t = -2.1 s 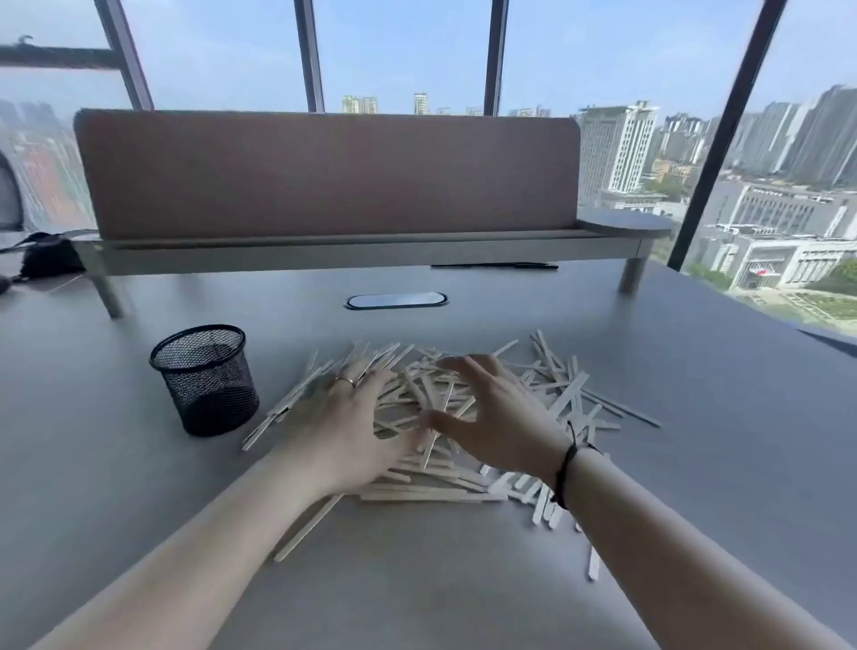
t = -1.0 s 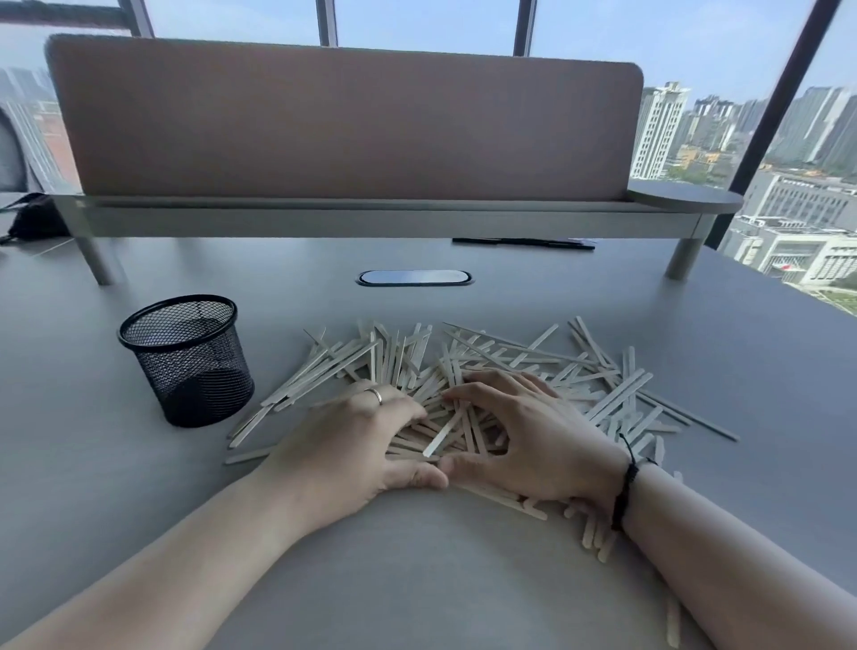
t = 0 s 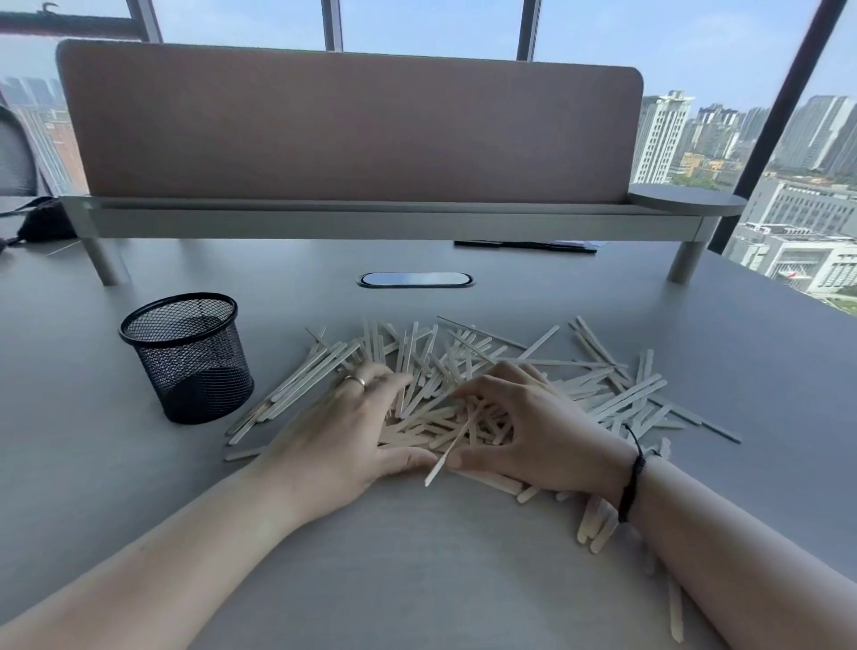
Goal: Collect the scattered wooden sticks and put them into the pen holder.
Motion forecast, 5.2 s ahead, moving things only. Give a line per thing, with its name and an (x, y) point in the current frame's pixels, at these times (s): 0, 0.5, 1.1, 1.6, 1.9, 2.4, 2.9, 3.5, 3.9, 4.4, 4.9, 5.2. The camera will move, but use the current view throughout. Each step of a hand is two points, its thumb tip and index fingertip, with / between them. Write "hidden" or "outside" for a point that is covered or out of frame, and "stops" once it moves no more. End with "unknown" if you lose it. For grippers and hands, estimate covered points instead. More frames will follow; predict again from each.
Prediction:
bunch of wooden sticks: hidden hidden hidden hidden hidden (507, 425) (499, 412) (470, 334) (432, 275) (524, 302) (454, 344) (443, 363)
bunch of wooden sticks: hidden hidden hidden hidden hidden (384, 423) (374, 415) (376, 384) (349, 341) (302, 338) (314, 373) (303, 383)
pile of loose wooden sticks: (462, 413) (464, 413) (468, 411) (480, 411) (491, 411) (484, 412) (481, 417) (421, 478) stops
left hand: (439, 458)/(417, 372) (448, 468)/(420, 409) (447, 452)/(418, 397) (465, 456)/(459, 372) (481, 445)/(448, 353) (429, 441)/(426, 414) (391, 414)/(392, 405) (398, 398)/(375, 417) (375, 361)/(325, 409) (340, 328)/(303, 402) (359, 343)/(314, 404) (371, 345)/(305, 400)
right hand: (447, 464)/(446, 393) (441, 439)/(465, 416) (444, 419)/(454, 358) (453, 412)/(467, 391) (439, 401)/(490, 399) (414, 427)/(466, 410) (425, 439)/(452, 374) (421, 308)/(477, 352) (366, 246)/(412, 290) (480, 191)/(498, 241) (359, 240)/(434, 297) (351, 250)/(428, 321)

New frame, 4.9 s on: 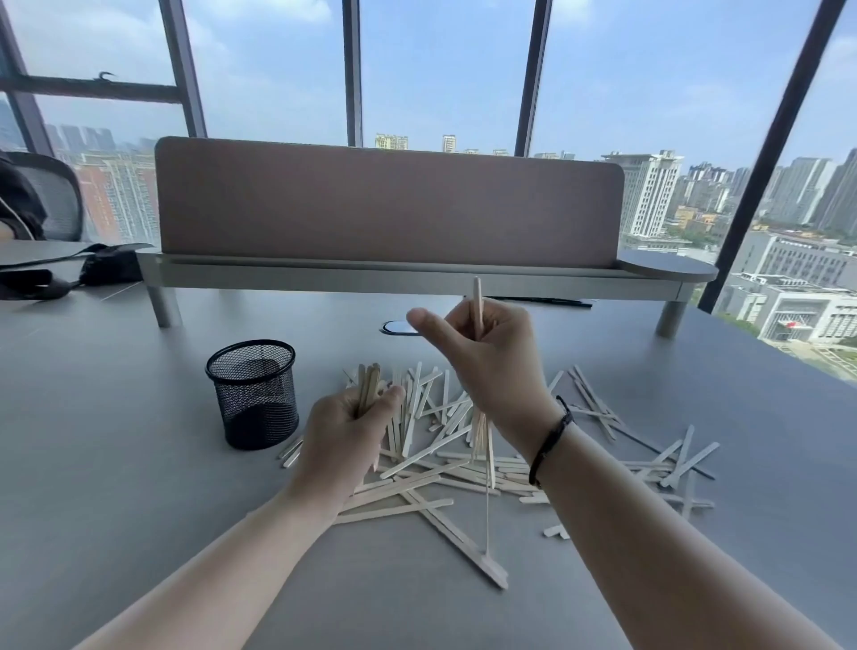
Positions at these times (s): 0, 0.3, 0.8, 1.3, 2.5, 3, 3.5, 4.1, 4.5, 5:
bunch of wooden sticks: (479, 389) (472, 403) (464, 393) (441, 397) (459, 430) (464, 429) (494, 422) (499, 416) (474, 429) (474, 446)
bunch of wooden sticks: (364, 409) (360, 417) (416, 440) (413, 446) (370, 484) (370, 483) (392, 479) (386, 435) (357, 416) (347, 430)
left hand: (401, 385)/(362, 434) (415, 388)/(358, 430) (477, 462)/(444, 429) (461, 435)/(427, 469) (430, 530)/(368, 468) (389, 484)/(369, 484) (389, 470)/(396, 468) (400, 429)/(392, 420) (397, 372)/(363, 421) (384, 373)/(370, 421)
right hand: (413, 312)/(464, 352) (408, 319)/(459, 371) (448, 270)/(447, 345) (425, 276)/(426, 336) (418, 414)/(456, 456) (423, 406)/(457, 452) (460, 389)/(488, 437) (463, 382)/(497, 445) (433, 398)/(478, 451) (431, 398)/(467, 451)

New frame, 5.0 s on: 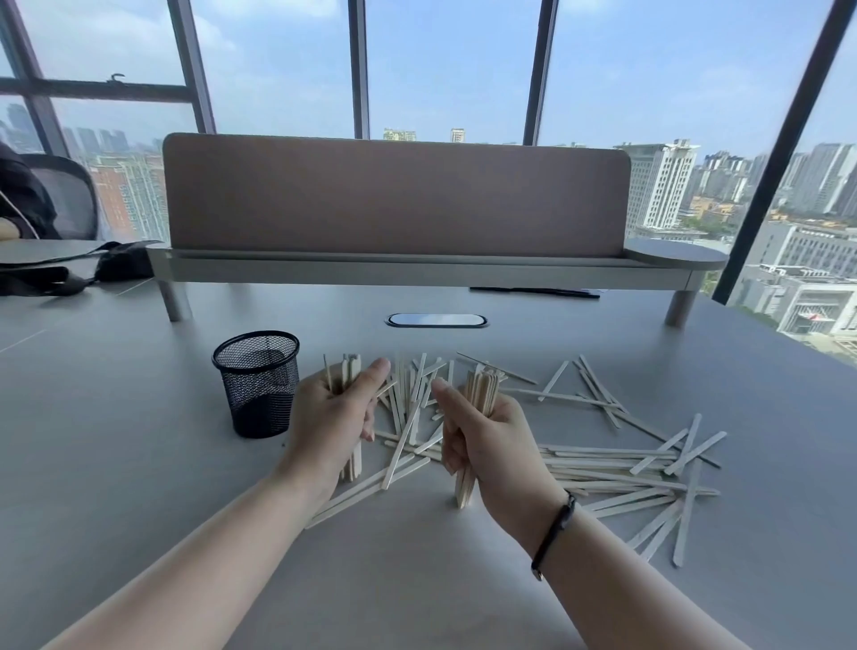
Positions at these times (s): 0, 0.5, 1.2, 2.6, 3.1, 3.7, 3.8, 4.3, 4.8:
bunch of wooden sticks: (473, 432) (471, 427) (398, 375) (269, 363) stops
bunch of wooden sticks: (348, 415) (339, 412) (272, 330) (242, 367) stops
bunch of wooden sticks: hidden hidden hidden hidden hidden (456, 406) (460, 405) (462, 408) (460, 425)
pile of loose wooden sticks: (509, 453) (509, 453) (509, 453) (509, 453) (515, 452) (521, 434) (521, 433) (530, 435) (530, 413)
left hand: (385, 361)/(371, 408) (372, 356)/(345, 411) (306, 274)/(282, 332) (440, 483)/(418, 367) (437, 453)/(400, 364) (450, 443)/(455, 403) (452, 445)/(456, 406) (476, 456)/(447, 389) (485, 480)/(488, 383)
right hand: (431, 384)/(465, 436) (470, 340)/(486, 411) (360, 308)/(397, 348) (428, 403)/(427, 384) (566, 513)/(533, 419) (476, 440)/(478, 424) (468, 427)/(476, 422) (545, 526)/(525, 421) (448, 450)/(460, 395)

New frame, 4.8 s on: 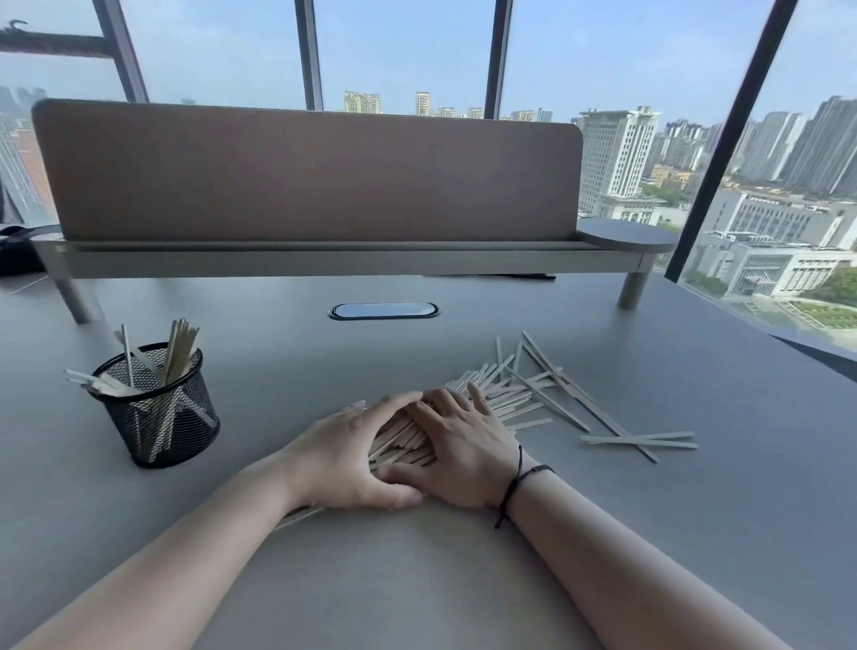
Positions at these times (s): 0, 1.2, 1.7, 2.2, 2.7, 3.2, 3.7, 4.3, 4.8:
bunch of wooden sticks: (395, 440) (376, 434) (371, 425) (368, 422) (366, 417) (352, 375) (347, 393) (339, 397) (318, 391)
bunch of wooden sticks: hidden hidden hidden (465, 423) (464, 424) (457, 426) (453, 421) (446, 419) (439, 411)
pile of loose wooden sticks: (475, 415) (498, 423) (501, 424) (504, 426) (504, 425) (512, 424) stops
left hand: (419, 501)/(426, 391) (403, 439)/(407, 426) (372, 430)/(377, 430) (355, 428)/(377, 416) (343, 435)/(357, 430) (369, 379)/(353, 411) (385, 386)/(338, 437) (366, 376)/(343, 435) (340, 349)/(321, 406)
right hand: (379, 470)/(399, 402) (399, 458)/(415, 398) (411, 451)/(428, 372) (410, 443)/(417, 403) (407, 454)/(425, 373) (412, 462)/(427, 418) (393, 449)/(443, 420) (424, 428)/(446, 423) (389, 391)/(443, 414)

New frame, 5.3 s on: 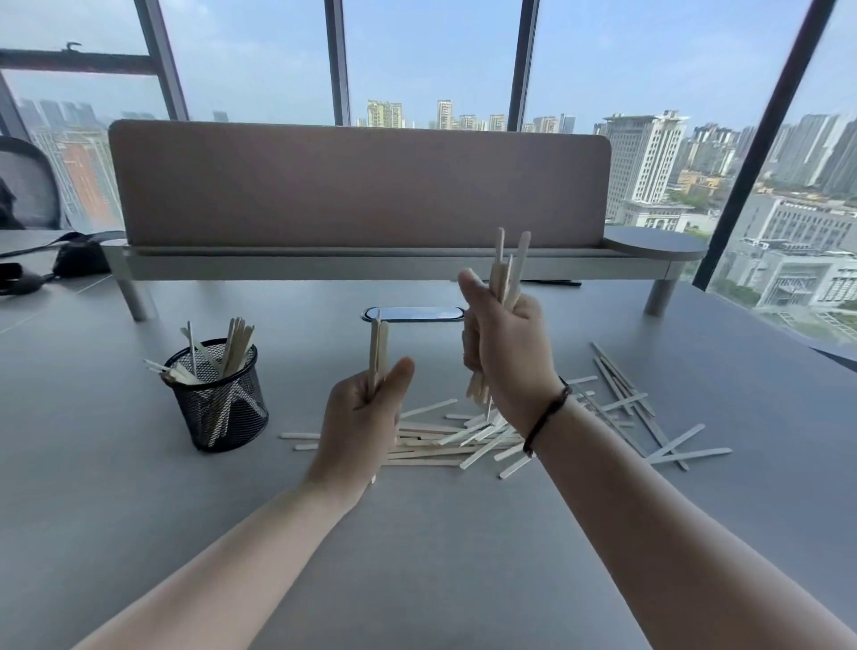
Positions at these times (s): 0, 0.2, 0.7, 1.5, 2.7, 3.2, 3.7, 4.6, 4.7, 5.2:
bunch of wooden sticks: (375, 395) (375, 406) (379, 428) (133, 285) (221, 355) (223, 362) (226, 369) stops
bunch of wooden sticks: (494, 322) (477, 371) (462, 432) (246, 292) (235, 373) stops
pile of loose wooden sticks: (536, 425) (536, 425) (536, 425) (536, 425) (536, 425) (536, 425) (491, 429) (474, 436) (467, 441) (461, 454)
left hand: (414, 360)/(379, 421) (410, 372)/(380, 425) (418, 374)/(378, 422) (161, 203)/(175, 276) (269, 337)/(236, 288) (316, 304)/(278, 255) (455, 484)/(421, 391) (465, 489)/(441, 386) (464, 494)/(440, 382) (465, 492)/(451, 395)
right hand: (459, 276)/(492, 334) (438, 321)/(484, 367) (413, 386)/(451, 433) (213, 209)/(226, 265) (259, 294)/(251, 325) (372, 401)/(375, 388) (534, 419)/(553, 378) (514, 394)/(516, 383) (500, 403)/(499, 390) (475, 419)/(470, 406)

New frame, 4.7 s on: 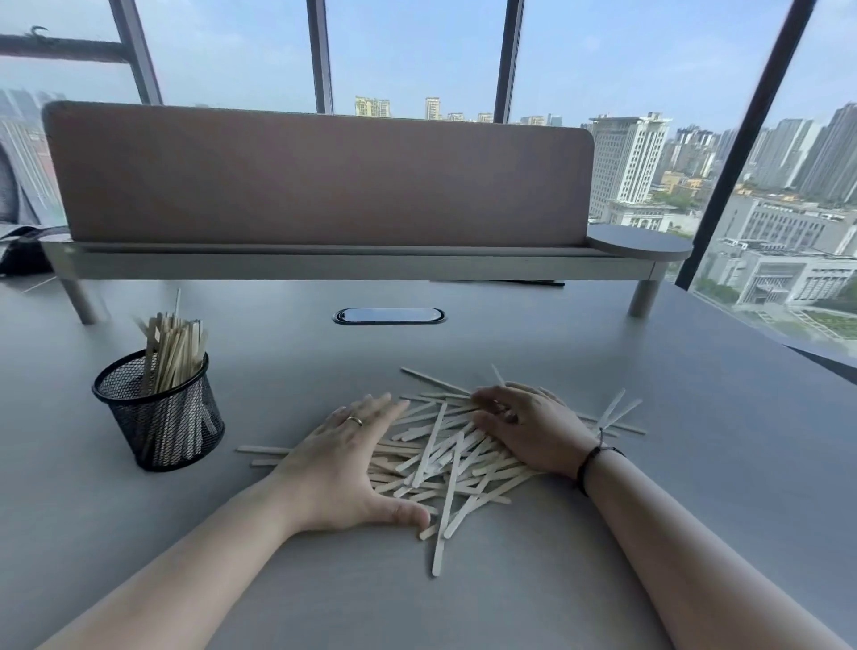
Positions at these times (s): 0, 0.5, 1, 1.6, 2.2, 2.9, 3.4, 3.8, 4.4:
bunch of wooden sticks: hidden hidden hidden (395, 467) (392, 467) (390, 463) (388, 443) (396, 443) (309, 351)
pile of loose wooden sticks: (442, 453) (434, 469) (452, 471) (441, 453) (440, 453) (437, 456) (429, 464) (415, 469) (415, 469)
left hand: (431, 520)/(409, 392) (432, 517)/(421, 406) (464, 566)/(464, 410) (442, 495)/(441, 429) (452, 496)/(429, 427) (402, 469)/(412, 477) (375, 444)/(387, 446) (385, 458)/(384, 452) (347, 333)/(304, 384)
right hand: (475, 413)/(475, 399) (447, 433)/(442, 417) (543, 397)/(568, 394) (469, 441)/(472, 404) (451, 450)/(462, 385) (458, 432)/(459, 396) (491, 384)/(468, 390) (440, 381)/(420, 412) (477, 357)/(472, 362)

